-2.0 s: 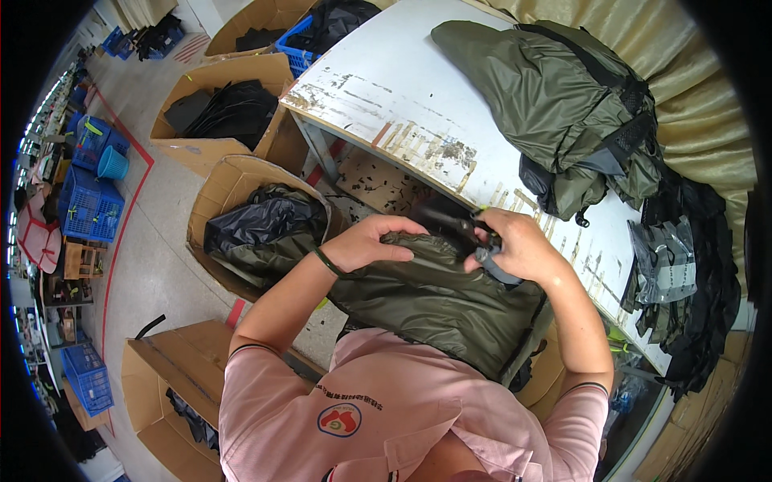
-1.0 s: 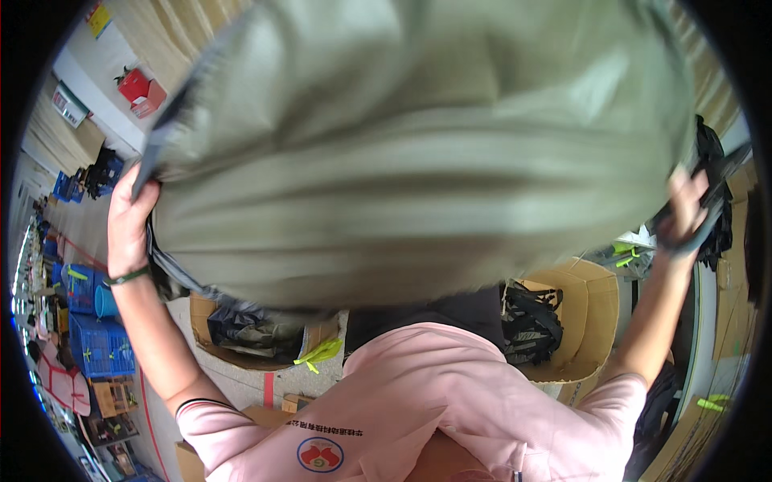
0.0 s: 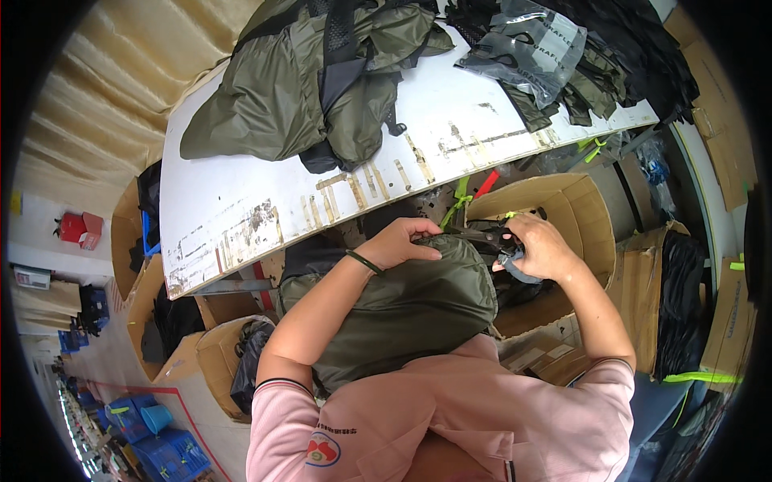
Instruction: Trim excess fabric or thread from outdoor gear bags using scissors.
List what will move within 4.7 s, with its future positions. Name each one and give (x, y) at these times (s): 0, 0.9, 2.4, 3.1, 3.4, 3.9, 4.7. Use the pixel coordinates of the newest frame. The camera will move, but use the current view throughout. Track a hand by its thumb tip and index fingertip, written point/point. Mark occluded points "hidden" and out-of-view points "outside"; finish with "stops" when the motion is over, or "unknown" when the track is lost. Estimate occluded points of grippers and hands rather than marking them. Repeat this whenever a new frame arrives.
olive green nylon bag: (398, 307) (389, 316) (378, 305) (380, 312) stops
large scissors with gray-wrapped handles: (503, 247) (490, 229) (520, 210) (468, 231) (459, 235) (461, 237) (477, 233)
left hand: (439, 259)/(443, 241) (441, 267)/(448, 251) (383, 255)/(377, 241) (419, 267)/(414, 245) (420, 269)/(412, 239) (419, 267)/(411, 239) (418, 269)/(419, 248)
right hand: (500, 271)/(517, 240) (483, 257)/(498, 231) (511, 221)/(520, 215) (499, 233)/(491, 209) (481, 252)/(482, 220) (482, 246)/(481, 221) (495, 248)/(500, 217)

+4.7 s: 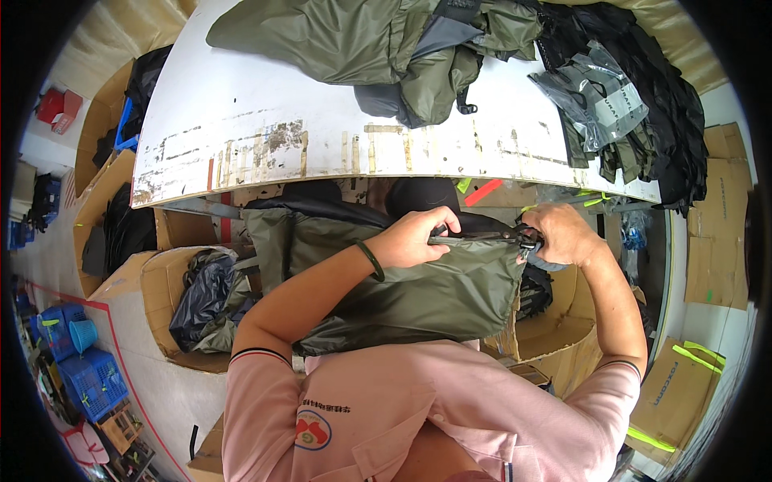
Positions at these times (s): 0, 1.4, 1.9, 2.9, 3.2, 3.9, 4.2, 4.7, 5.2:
olive green nylon bag: (388, 289) (381, 271) (381, 268) (348, 299) (350, 301) (352, 304) (350, 308) (345, 314) (351, 304)
large scissors with gray-wrapped handles: (513, 239) (528, 219) (524, 216) (348, 230) (352, 232) (352, 232) (348, 230) (305, 249) (362, 225)
left hand: (447, 253)/(455, 232) (305, 216)/(295, 199) (308, 217)/(299, 207) (296, 260)/(295, 249) (300, 263)/(298, 251) (301, 266)/(295, 258) (291, 274)/(277, 278) (295, 274)/(282, 272) (299, 262)/(300, 256)
right hand: (526, 258)/(539, 233) (543, 229)/(537, 218) (539, 227)/(534, 217) (383, 236)/(372, 214) (384, 238)/(374, 219) (372, 246)/(376, 228) (346, 256)/(351, 237) (303, 273)/(293, 255) (376, 236)/(384, 208)

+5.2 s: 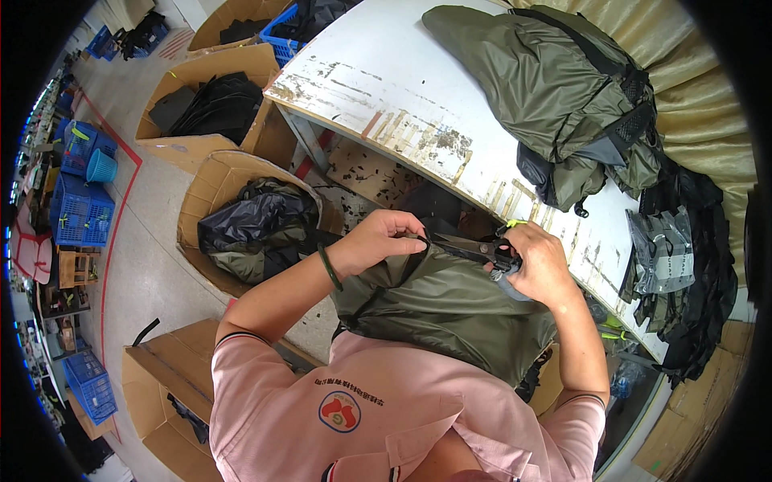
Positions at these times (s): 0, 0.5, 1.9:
large scissors with gray-wrapped handles: (489, 252) (486, 260) (472, 259)
right hand: (494, 267)/(513, 250) (491, 277)/(509, 257) (471, 279)/(494, 259)

